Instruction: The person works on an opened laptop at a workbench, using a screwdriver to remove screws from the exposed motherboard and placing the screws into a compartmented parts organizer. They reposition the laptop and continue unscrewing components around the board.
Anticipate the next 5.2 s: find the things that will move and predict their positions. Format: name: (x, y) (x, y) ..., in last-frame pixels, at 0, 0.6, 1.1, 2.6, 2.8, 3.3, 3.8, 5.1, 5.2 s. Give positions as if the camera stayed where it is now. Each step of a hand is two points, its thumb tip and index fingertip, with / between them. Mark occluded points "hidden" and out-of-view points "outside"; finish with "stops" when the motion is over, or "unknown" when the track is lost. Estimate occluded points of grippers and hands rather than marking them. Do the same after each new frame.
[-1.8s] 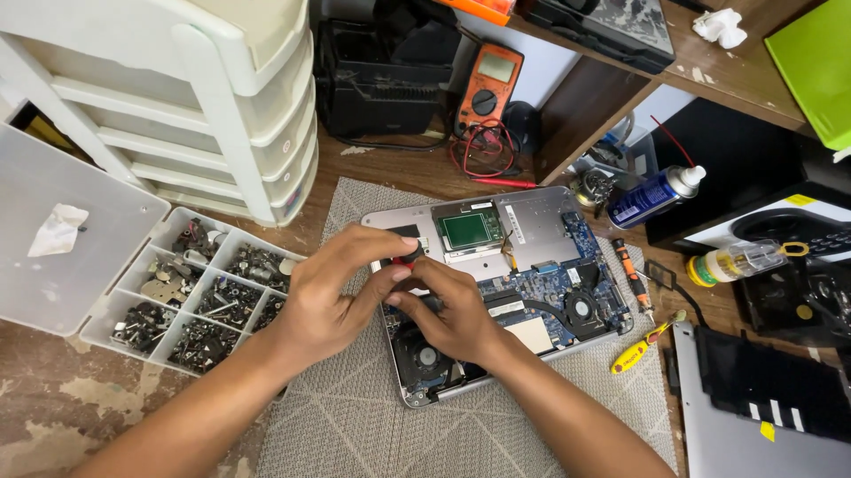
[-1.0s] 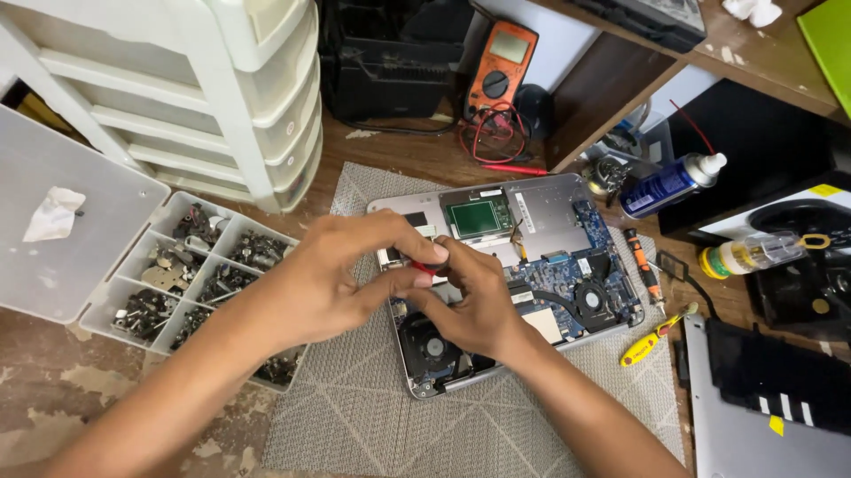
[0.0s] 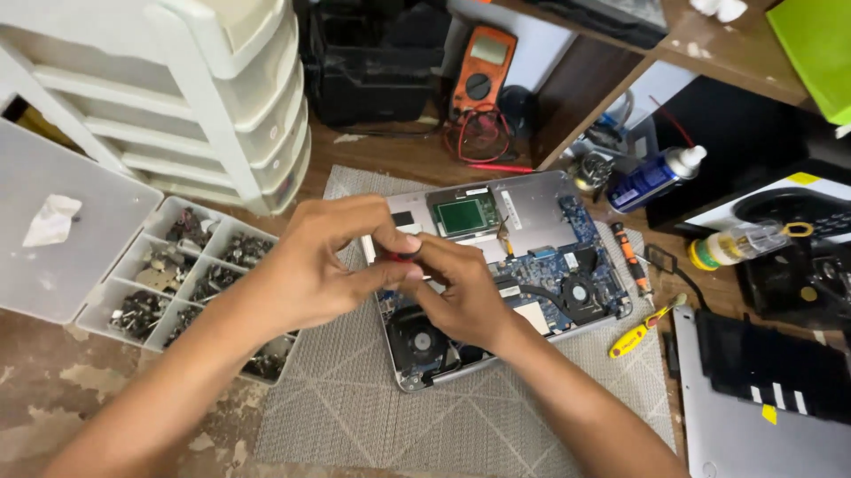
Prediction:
left hand: (418, 275)/(409, 260) (409, 265)/(407, 249) (404, 271)/(423, 238) (406, 268)/(415, 242) (418, 274)/(414, 242) (411, 272)/(422, 235) (411, 287)/(418, 244) stops
right hand: (394, 273)/(386, 264) (383, 265)/(384, 268) (403, 269)/(389, 240) (400, 276)/(377, 247) (402, 271)/(390, 263) (396, 273)/(391, 253) (400, 289)/(388, 265) stops

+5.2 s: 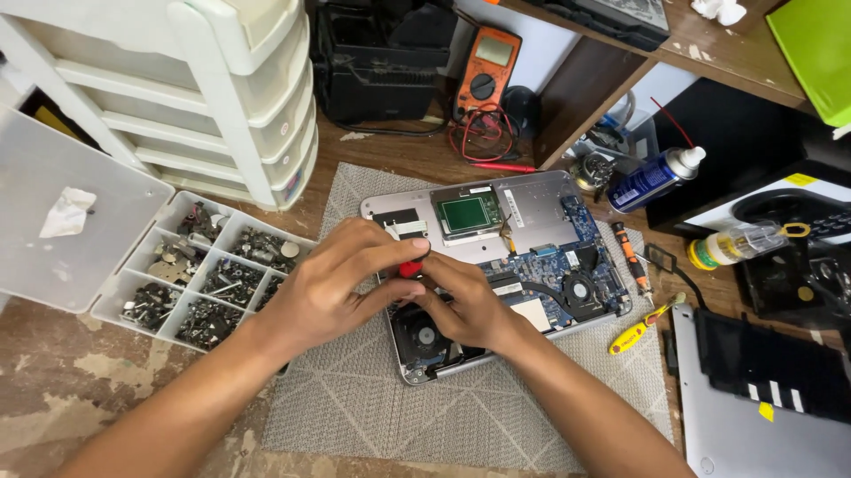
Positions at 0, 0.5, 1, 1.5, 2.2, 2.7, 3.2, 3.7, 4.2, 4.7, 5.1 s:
red and black screwdriver: (410, 268) (411, 275) (423, 289) (420, 289) (477, 222) (433, 230) (502, 271) (533, 282) (519, 289) (534, 303) (560, 299)
opened laptop with exposed motherboard: (493, 272) (493, 272) (493, 272) (493, 272) (493, 272) (493, 272) (493, 272) (493, 272) (493, 272) (501, 279) (503, 297)
left hand: (418, 287)/(428, 245) (428, 301)/(424, 269) (437, 306)/(432, 286) (431, 306)/(431, 290) (390, 252)/(407, 211) (354, 285)/(391, 212) (338, 274)/(388, 204) (301, 277)/(351, 210) (302, 275)/(343, 217) (437, 228)/(427, 180) (421, 234)/(401, 228)
right hand: (408, 288)/(391, 263) (412, 289)/(392, 264) (395, 299)/(401, 296) (394, 295)/(416, 301) (461, 242)/(463, 187) (443, 262)/(432, 221) (501, 303)/(492, 271) (531, 310)/(526, 285) (515, 314)/(510, 283) (529, 334)/(533, 325) (557, 328)/(558, 328)

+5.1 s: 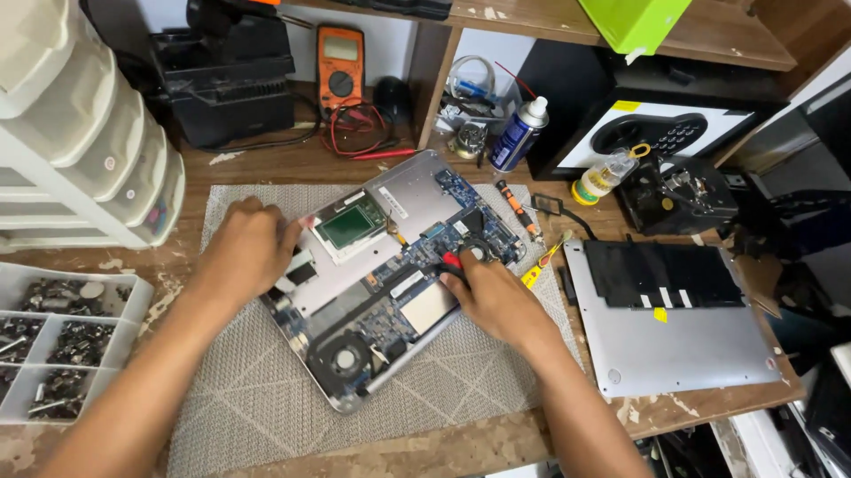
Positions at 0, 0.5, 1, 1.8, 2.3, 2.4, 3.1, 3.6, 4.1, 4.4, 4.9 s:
red and black screwdriver: (453, 263) (452, 258) (395, 231) (337, 204) (475, 227) (478, 231) (485, 257) stops
opened laptop with exposed motherboard: (396, 275) (372, 316) (345, 323) (335, 296) (342, 297) (341, 298) (329, 293) (343, 282) (333, 299) stops
flat black laptop battery: (662, 274) (662, 274) (662, 274) (662, 274) (662, 274) (662, 274) (662, 274) (664, 273) (647, 281) (654, 275) (579, 319)
left hand: (298, 235)/(283, 235) (271, 347)/(247, 376) (299, 437)/(297, 445) (430, 372)/(414, 346) (351, 283)/(344, 207) (350, 281)/(345, 213) (345, 284)/(340, 224) (338, 280)/(335, 222) (349, 283)/(343, 227) (351, 282)/(342, 229) (326, 275)/(318, 230)
right hand: (446, 290)/(453, 289) (440, 273)/(459, 284) (385, 243)/(407, 252) (328, 221)/(339, 218) (456, 246)/(463, 233) (464, 248)/(471, 228) (481, 258)/(488, 235) (577, 326)/(599, 249) (622, 319)/(600, 235) (619, 310)/(609, 234) (545, 377)/(522, 278)

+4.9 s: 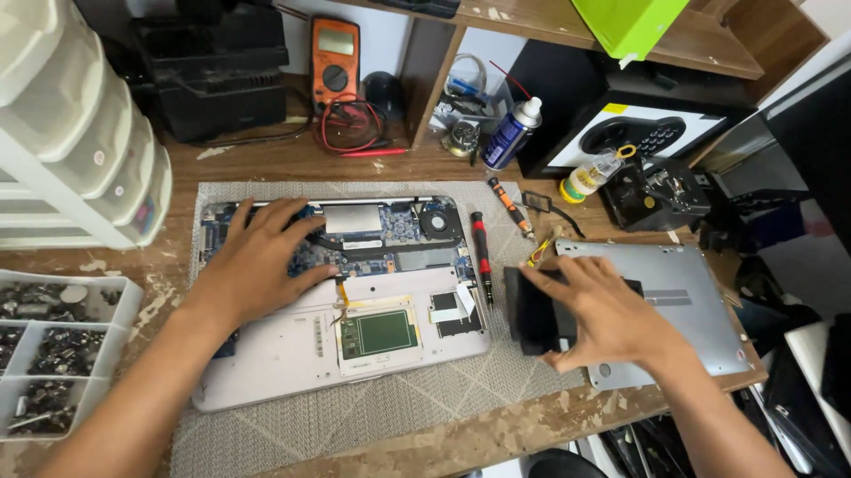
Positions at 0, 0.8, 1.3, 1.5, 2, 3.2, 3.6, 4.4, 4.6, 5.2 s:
opened laptop with exposed motherboard: (340, 295) (342, 294) (341, 296) (341, 297) (338, 308) (330, 299) (328, 290) (317, 269) stops
flat black laptop battery: (574, 311) (580, 326) (627, 309) (625, 307) (633, 306) stops
left hand: (332, 270)/(322, 224) (328, 262)/(324, 231) (325, 257)/(304, 203) (324, 257)/(300, 203) (319, 269)/(278, 217) (385, 398)/(363, 409) (403, 351)/(386, 357) (386, 294)/(382, 281) (397, 291)/(398, 275) (399, 289)/(396, 273)
right hand: (547, 366)/(522, 272) (543, 382)/(519, 286) (596, 352)/(573, 270) (593, 348)/(567, 275) (451, 363)/(462, 354) (301, 245)/(290, 235) (278, 256)/(259, 248) (416, 275)/(407, 273) (411, 277)/(401, 269) (409, 276)/(401, 269)

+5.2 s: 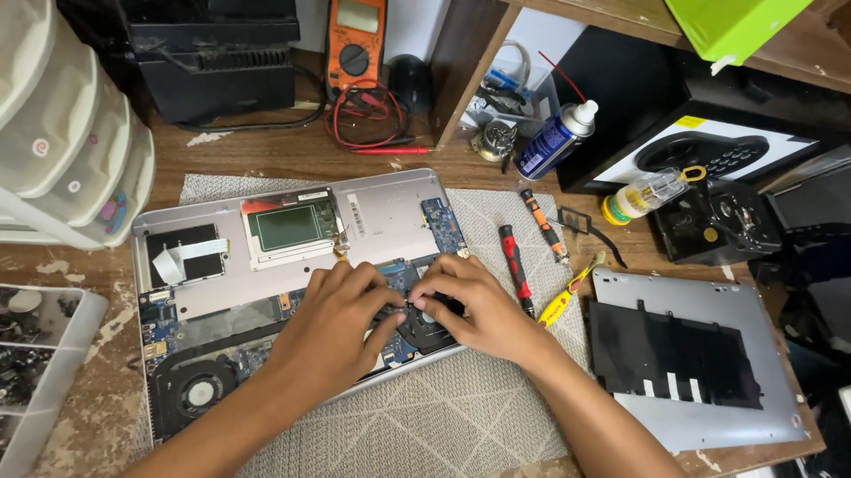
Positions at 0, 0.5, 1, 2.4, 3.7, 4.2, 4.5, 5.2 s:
red and black screwdriver: (516, 270) (516, 270) (516, 270) (516, 270) (516, 270) (516, 270) (526, 266) (540, 242)
opened laptop with exposed motherboard: (306, 295) (306, 295) (306, 295) (306, 295) (324, 308) (369, 313) (382, 312) (382, 307)
left hand: (403, 322)/(401, 301) (399, 316)/(402, 312) (325, 300)/(340, 285) (221, 373)/(237, 351) (233, 333)/(191, 259) (281, 315)/(254, 253) (293, 299)/(261, 244) (240, 283)/(255, 231)
right hand: (416, 308)/(408, 299) (415, 304)/(410, 306) (422, 293)/(422, 289) (346, 315)/(340, 320) (420, 267)/(460, 225) (480, 261)/(506, 237) (526, 267)/(531, 257) (541, 228)/(555, 209)

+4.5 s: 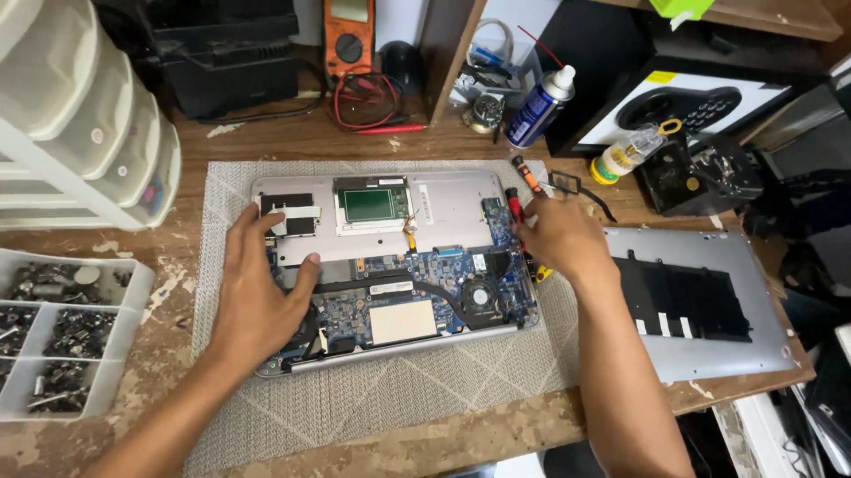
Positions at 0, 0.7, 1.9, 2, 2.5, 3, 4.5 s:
red and black screwdriver: (517, 219) (514, 185) (199, 274) (207, 275) (19, 317) (142, 305) (146, 303)
opened laptop with exposed motherboard: (392, 270) (392, 265) (363, 267) stops
left hand: (314, 261)/(283, 215) (267, 250)/(276, 203) (282, 272)/(296, 247) (275, 271)/(284, 234) (303, 279)/(311, 215) (325, 272)/(307, 233) (286, 301)/(299, 264)
right hand: (521, 227)/(526, 219) (529, 185)/(541, 167) (322, 276)/(336, 224) (323, 277)/(342, 228) (302, 286)/(307, 249) (306, 285)/(314, 238) (308, 290)/(298, 287)

